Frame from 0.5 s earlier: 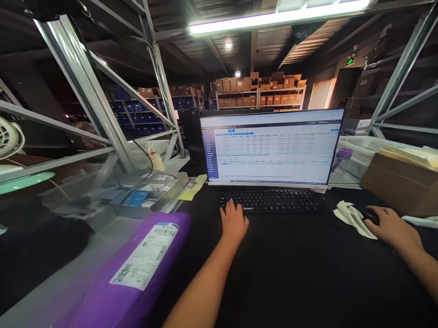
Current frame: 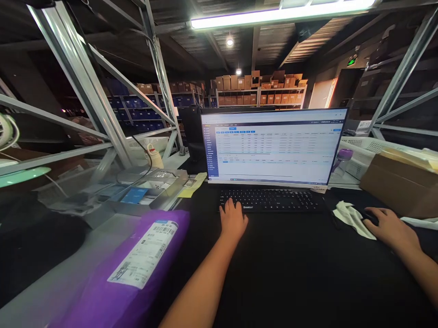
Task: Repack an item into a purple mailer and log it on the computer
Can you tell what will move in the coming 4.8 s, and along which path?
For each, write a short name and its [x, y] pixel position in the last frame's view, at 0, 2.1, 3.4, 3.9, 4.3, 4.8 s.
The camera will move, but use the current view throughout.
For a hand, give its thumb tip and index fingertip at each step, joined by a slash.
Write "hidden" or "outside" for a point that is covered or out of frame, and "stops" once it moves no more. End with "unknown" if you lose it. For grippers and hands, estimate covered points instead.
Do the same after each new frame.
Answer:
right hand: [364, 216]/[365, 210] [363, 215]/[362, 209] [368, 215]/[368, 208] [362, 214]/[369, 205] [283, 206]/[280, 195] [292, 199]/[290, 188]

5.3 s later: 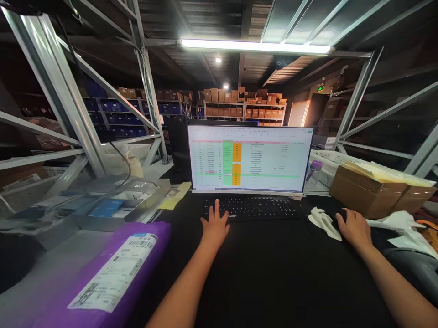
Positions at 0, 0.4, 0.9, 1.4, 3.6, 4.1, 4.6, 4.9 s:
right hand: [337, 213]/[341, 210] [333, 219]/[333, 211] [336, 219]/[335, 213] [336, 220]/[337, 213] [334, 222]/[332, 214] stops

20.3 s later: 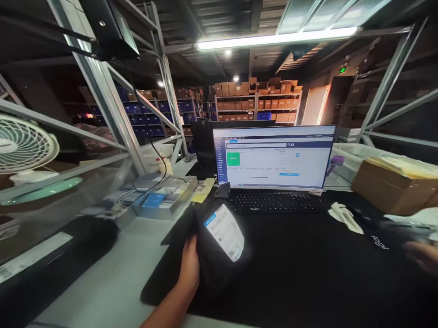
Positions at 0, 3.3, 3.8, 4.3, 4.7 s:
black mailer with white label: [214, 241] hidden hidden [232, 256] [241, 271]
black utility knife: hidden [325, 206] [329, 213] [329, 192] [321, 216]

